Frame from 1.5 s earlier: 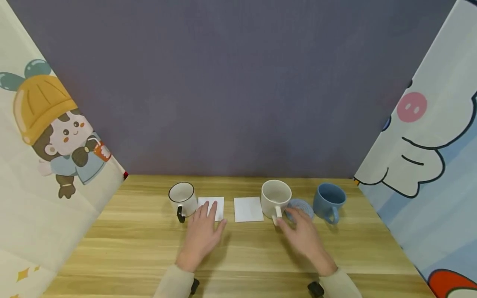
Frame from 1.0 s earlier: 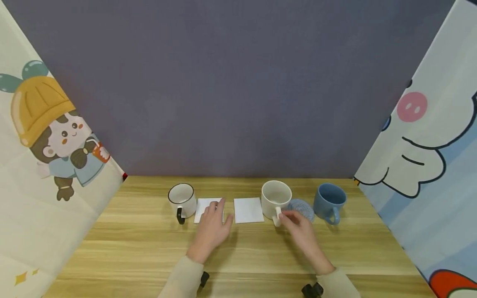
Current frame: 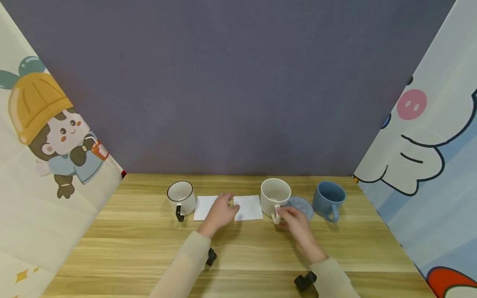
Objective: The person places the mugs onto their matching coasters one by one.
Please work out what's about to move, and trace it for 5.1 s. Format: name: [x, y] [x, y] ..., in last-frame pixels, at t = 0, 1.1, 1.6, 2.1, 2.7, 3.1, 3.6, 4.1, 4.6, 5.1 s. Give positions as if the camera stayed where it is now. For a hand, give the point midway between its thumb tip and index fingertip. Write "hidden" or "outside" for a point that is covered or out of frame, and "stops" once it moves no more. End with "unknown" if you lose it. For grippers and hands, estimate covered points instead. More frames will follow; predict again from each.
cream mug: [275, 198] [275, 198] [275, 198] [275, 197] [276, 197] [277, 196] [275, 193] [273, 191] [271, 191] [267, 192]
right hand: [280, 211] [277, 212] [277, 212] [277, 212] [277, 211] [278, 211] [277, 207] [275, 207] [273, 205] [269, 207]

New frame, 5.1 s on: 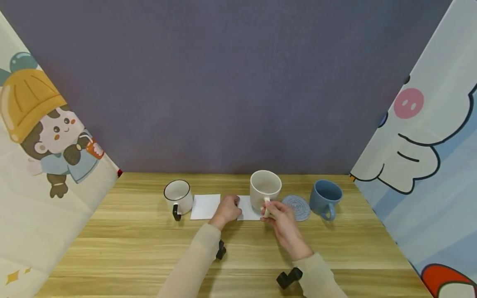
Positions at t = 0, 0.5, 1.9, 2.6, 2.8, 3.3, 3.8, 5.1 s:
cream mug: [265, 191] [262, 192] [256, 193] stops
right hand: [267, 206] [263, 206] [256, 207] [253, 209] [253, 210] [252, 210] [253, 211] [292, 214]

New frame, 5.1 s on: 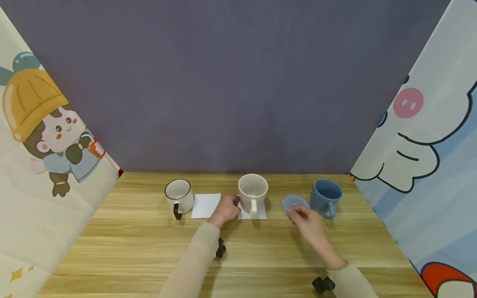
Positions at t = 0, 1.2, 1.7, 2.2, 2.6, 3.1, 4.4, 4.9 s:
left hand: [239, 212] [240, 211] [241, 211] [240, 212] [241, 211] [240, 212] [235, 196] [238, 184]
right hand: [292, 213] [330, 200] [341, 203] [339, 207] [335, 205] [332, 208] stops

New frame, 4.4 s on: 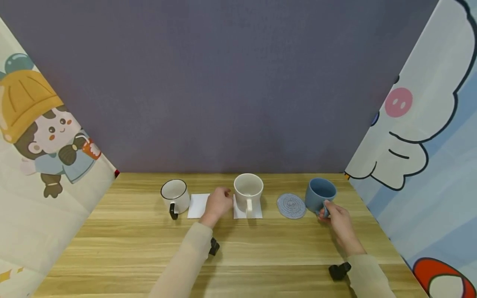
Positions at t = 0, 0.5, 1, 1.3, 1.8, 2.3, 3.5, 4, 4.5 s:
left hand: [231, 195] [234, 183] [247, 174] [257, 171] [273, 172] [287, 178] [294, 196] [289, 200] [286, 201]

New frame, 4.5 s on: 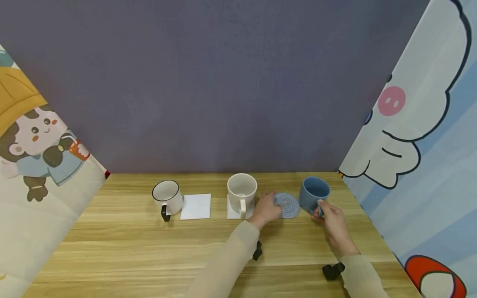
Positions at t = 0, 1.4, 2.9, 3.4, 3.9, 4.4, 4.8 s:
blue mug: [315, 195] [314, 195] [315, 189] [310, 189] [305, 189] [301, 190] [298, 190]
right hand: [321, 207] [321, 205] [322, 201] [319, 202] [314, 203] [309, 203] [306, 203]

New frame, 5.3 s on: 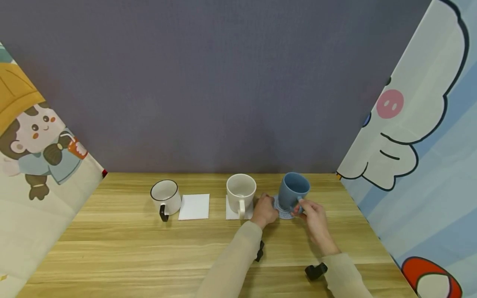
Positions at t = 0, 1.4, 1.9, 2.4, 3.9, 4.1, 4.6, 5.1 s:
left hand: [277, 208] [276, 210] [275, 210] [279, 203] [260, 194] [249, 194] [222, 192] [204, 195]

